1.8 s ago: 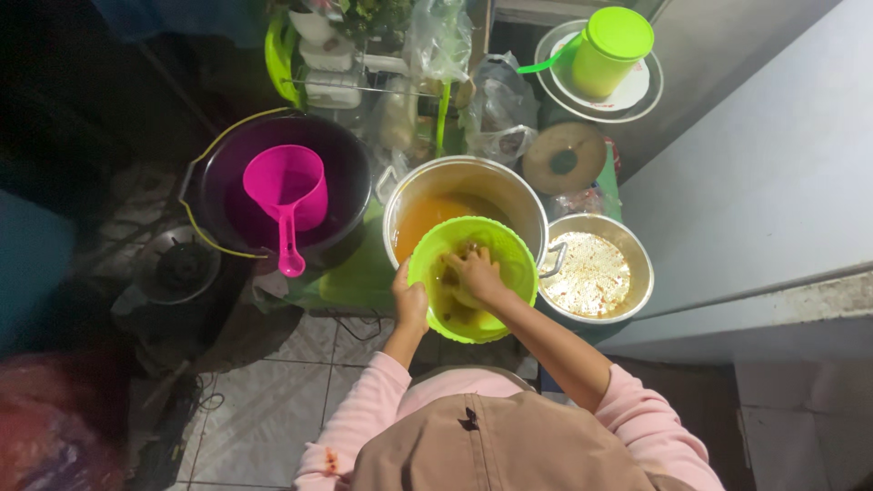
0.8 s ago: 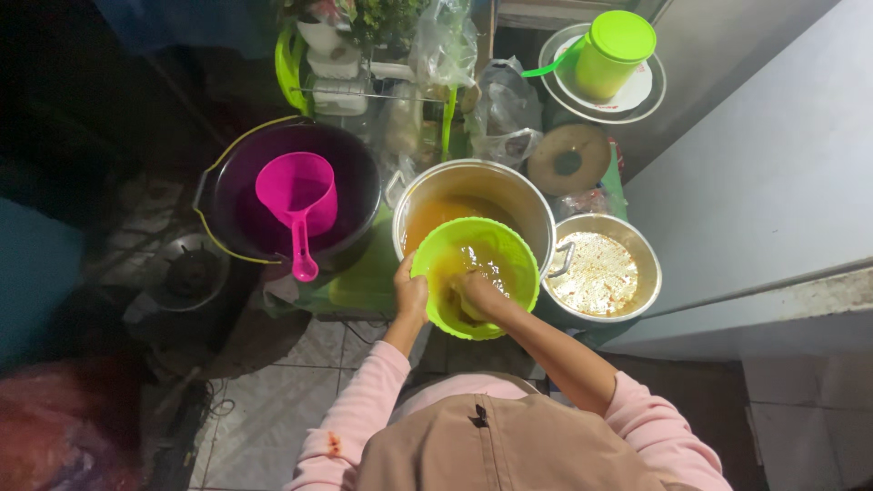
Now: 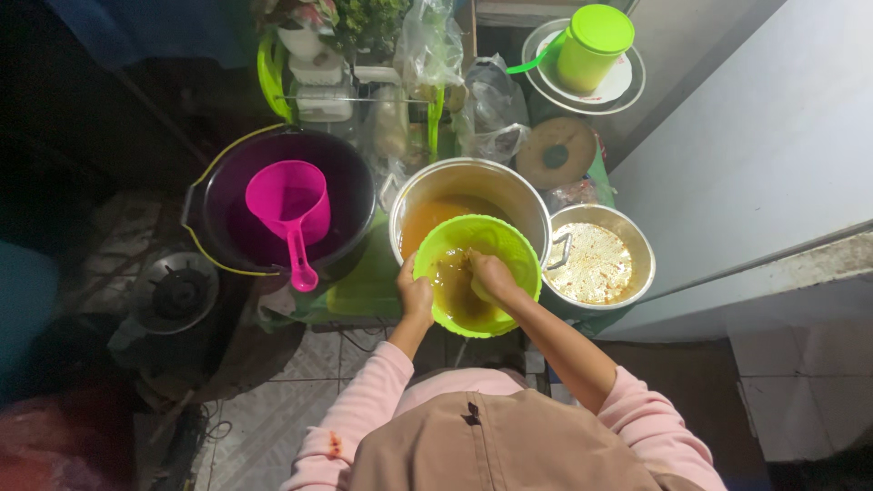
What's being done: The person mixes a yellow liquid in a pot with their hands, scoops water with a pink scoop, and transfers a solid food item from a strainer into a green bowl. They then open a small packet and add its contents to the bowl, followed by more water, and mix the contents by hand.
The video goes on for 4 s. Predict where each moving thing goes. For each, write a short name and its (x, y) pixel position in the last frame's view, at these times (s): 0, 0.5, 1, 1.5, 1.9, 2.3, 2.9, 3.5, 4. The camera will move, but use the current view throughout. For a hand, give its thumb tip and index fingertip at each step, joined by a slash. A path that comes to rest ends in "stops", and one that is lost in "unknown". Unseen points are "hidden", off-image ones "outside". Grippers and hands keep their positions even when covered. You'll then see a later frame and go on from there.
right hand: (477, 272)/(471, 262) (471, 275)/(465, 263) (460, 281)/(463, 254) (462, 316)/(453, 283) (467, 312)/(460, 304) (468, 289)/(464, 282) (474, 276)/(470, 268) (477, 269)/(470, 262) (468, 268)/(457, 254)

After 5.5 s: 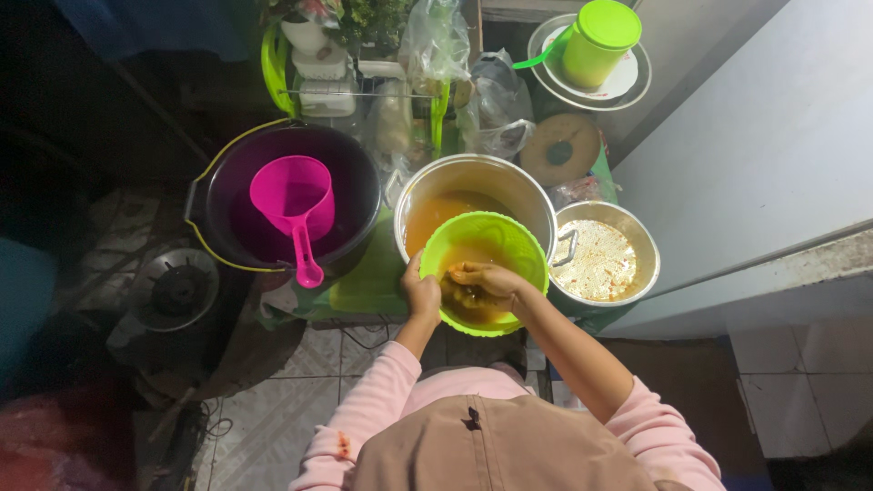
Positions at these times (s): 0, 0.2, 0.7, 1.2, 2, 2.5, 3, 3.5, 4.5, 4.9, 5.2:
lump of brown food pulp: (464, 288) (471, 270) (474, 262) (466, 264) (469, 253) (471, 246) (468, 275) (465, 303) (467, 268) stops
right hand: (457, 274)/(450, 277) (462, 262)/(455, 264) (470, 262)/(475, 270) (471, 268)/(467, 262) (484, 267)/(472, 255) (445, 276)/(453, 249) (461, 309)/(453, 287) (456, 299)/(450, 297) (461, 265)/(468, 271) (468, 266)/(471, 269) (466, 272)/(465, 263)

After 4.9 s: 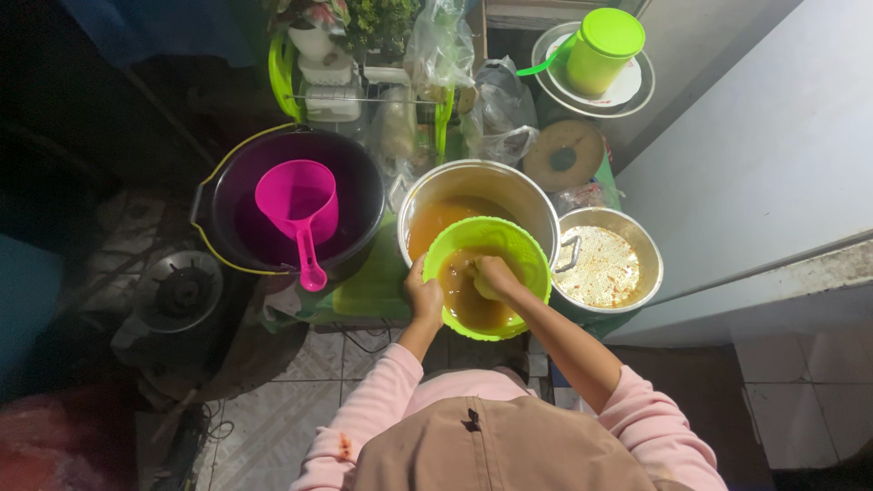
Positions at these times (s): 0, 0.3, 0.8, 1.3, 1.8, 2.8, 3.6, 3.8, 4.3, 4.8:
right hand: (472, 269)/(475, 272) (470, 275)/(469, 266) (475, 270)/(480, 271) (489, 263)/(484, 259) (454, 300)/(454, 267) (473, 262)/(466, 265) (482, 264)/(477, 267) (479, 263)/(477, 258) (485, 262)/(477, 260) (479, 267)/(479, 267)

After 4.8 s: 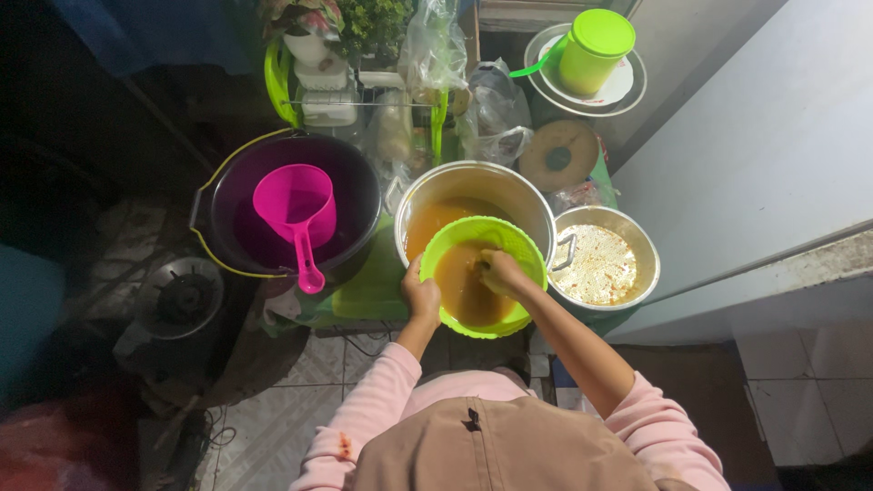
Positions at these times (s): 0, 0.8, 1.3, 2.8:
lump of brown food pulp: (484, 267) (476, 242) hidden (482, 261)
right hand: (477, 267)/(477, 268) (452, 283)/(457, 250) (457, 307)/(452, 279) (474, 249)/(472, 264)

